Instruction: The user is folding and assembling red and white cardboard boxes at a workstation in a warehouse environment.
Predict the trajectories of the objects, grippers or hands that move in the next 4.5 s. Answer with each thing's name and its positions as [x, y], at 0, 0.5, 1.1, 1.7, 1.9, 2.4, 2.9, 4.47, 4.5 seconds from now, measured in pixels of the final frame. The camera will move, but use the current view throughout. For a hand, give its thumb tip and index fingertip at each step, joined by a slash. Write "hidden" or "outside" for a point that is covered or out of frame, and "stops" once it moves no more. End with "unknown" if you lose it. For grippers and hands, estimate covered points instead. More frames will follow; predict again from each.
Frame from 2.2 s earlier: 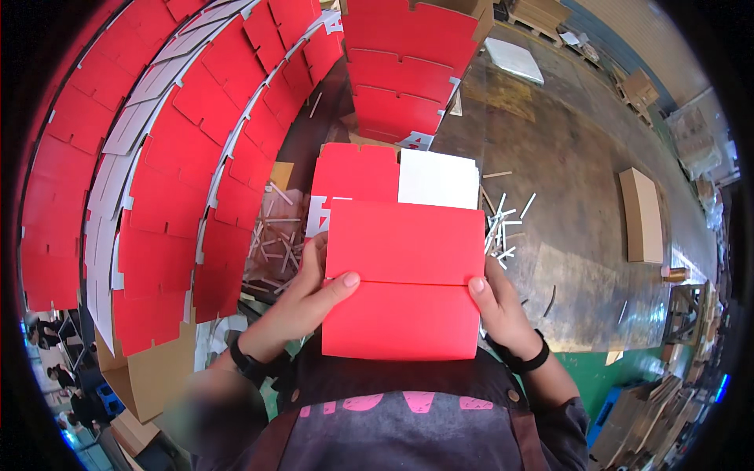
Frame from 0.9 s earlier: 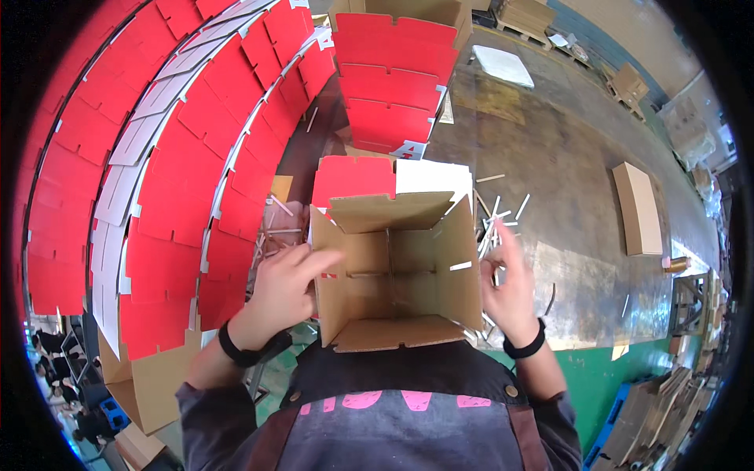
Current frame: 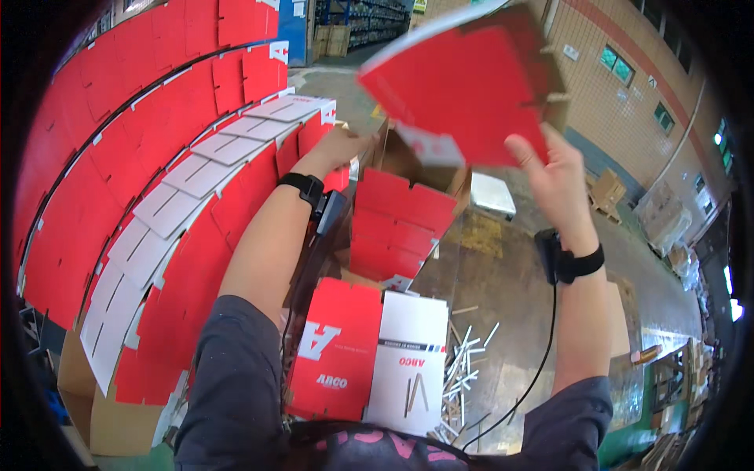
red and white cardboard box: [465, 89] [419, 149] stops
red and white cardboard box: [372, 356] [372, 356] [375, 351] [383, 399] [388, 405] [394, 377] [401, 406] [385, 406] [385, 406]
left hand: [373, 143]/[357, 155] [343, 152]/[346, 172] [296, 345]/[299, 325] [313, 399]/[348, 403] [369, 377]/[341, 369] [292, 357]/[282, 342] outside/[322, 431] [382, 440]/[417, 433] [384, 441]/[419, 434]
right hand: [512, 142]/[517, 126] [458, 157]/[467, 127] [434, 372]/[452, 356] [482, 390]/[471, 361] [446, 442]/[477, 419] [475, 381]/[483, 366] [437, 419]/[438, 399] [389, 403]/[385, 354] [392, 405]/[387, 358]

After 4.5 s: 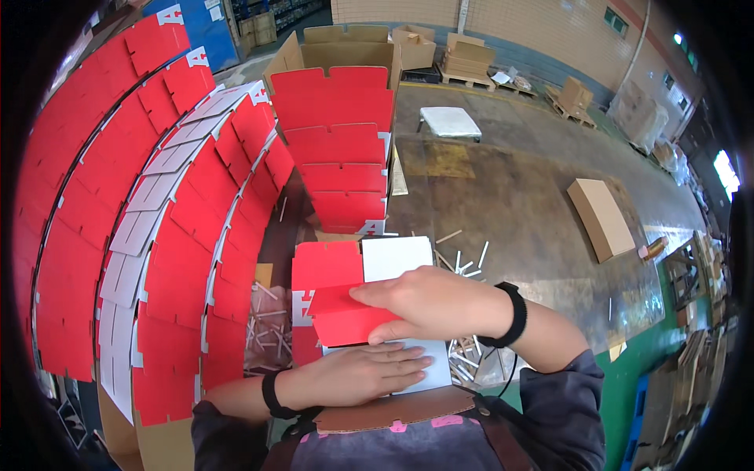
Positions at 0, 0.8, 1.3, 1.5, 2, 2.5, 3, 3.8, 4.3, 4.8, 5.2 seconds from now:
red and white cardboard box: [377, 347] [378, 332] [383, 336] [376, 287] [372, 334] [369, 336] outside [319, 37] stops
red and white cardboard box: [363, 259] [363, 259] [363, 259] [363, 259] [363, 259] [363, 259] [363, 259] [363, 259] [358, 304] [398, 328] [390, 335]
left hand: [390, 386]/[424, 371] [342, 376]/[339, 359] [351, 341]/[339, 306] [310, 395]/[310, 325] [307, 347]/[314, 319] [305, 346]/[315, 336] [277, 164]/[271, 174] [252, 113]/[264, 141] [294, 316]/[292, 303] [315, 361]/[363, 350] [354, 332]/[316, 328]
right hand: [381, 344]/[366, 297] [443, 363]/[434, 342] [438, 324]/[444, 324] [527, 313]/[475, 281] [454, 340]/[426, 310] [418, 393]/[417, 382] outside [419, 13]/outside [429, 310]/[436, 299] [434, 288]/[431, 242] [398, 363]/[421, 345]

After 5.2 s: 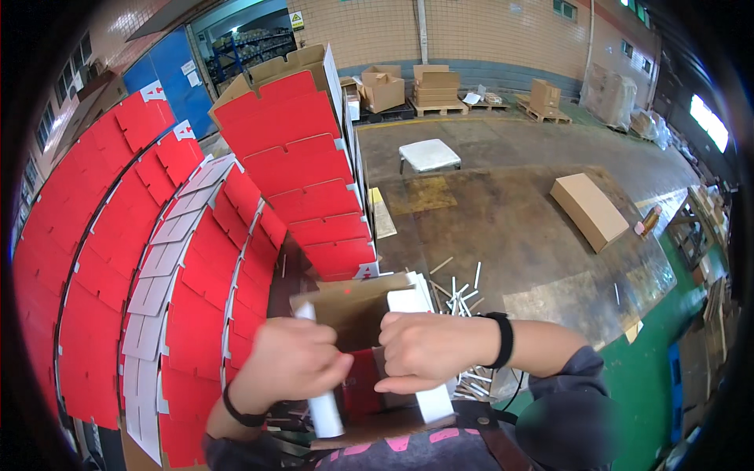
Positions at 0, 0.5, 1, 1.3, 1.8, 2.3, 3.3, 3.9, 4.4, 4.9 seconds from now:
red and white cardboard box: [368, 359] [358, 370] [351, 388] [340, 375] [336, 362] [340, 365] [331, 398] [356, 359] [318, 363] [355, 385]
left hand: [348, 366]/[315, 368] [280, 370]/[278, 370] [335, 434]/[328, 414] [410, 377]/[401, 350] [414, 381]/[386, 363] [425, 377]/[418, 353] [375, 370]/[379, 360] [379, 353]/[340, 332] [341, 396]/[314, 325] [342, 382]/[343, 360]
right hand: [392, 387]/[410, 367] [436, 341]/[438, 330] [412, 381]/[440, 356] [409, 363]/[415, 353] [399, 380]/[387, 371] [346, 306]/[320, 292] [433, 344]/[422, 331] [434, 332]/[427, 323] [454, 320]/[431, 307] [449, 347]/[427, 343]

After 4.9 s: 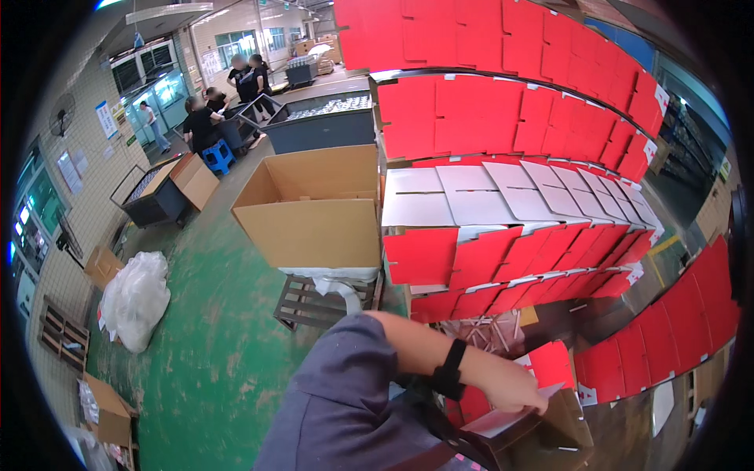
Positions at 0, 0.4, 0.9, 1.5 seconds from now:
left hand: [520, 415]/[539, 411] [505, 405]/[506, 402] [518, 387]/[535, 398] [518, 393]/[539, 404]

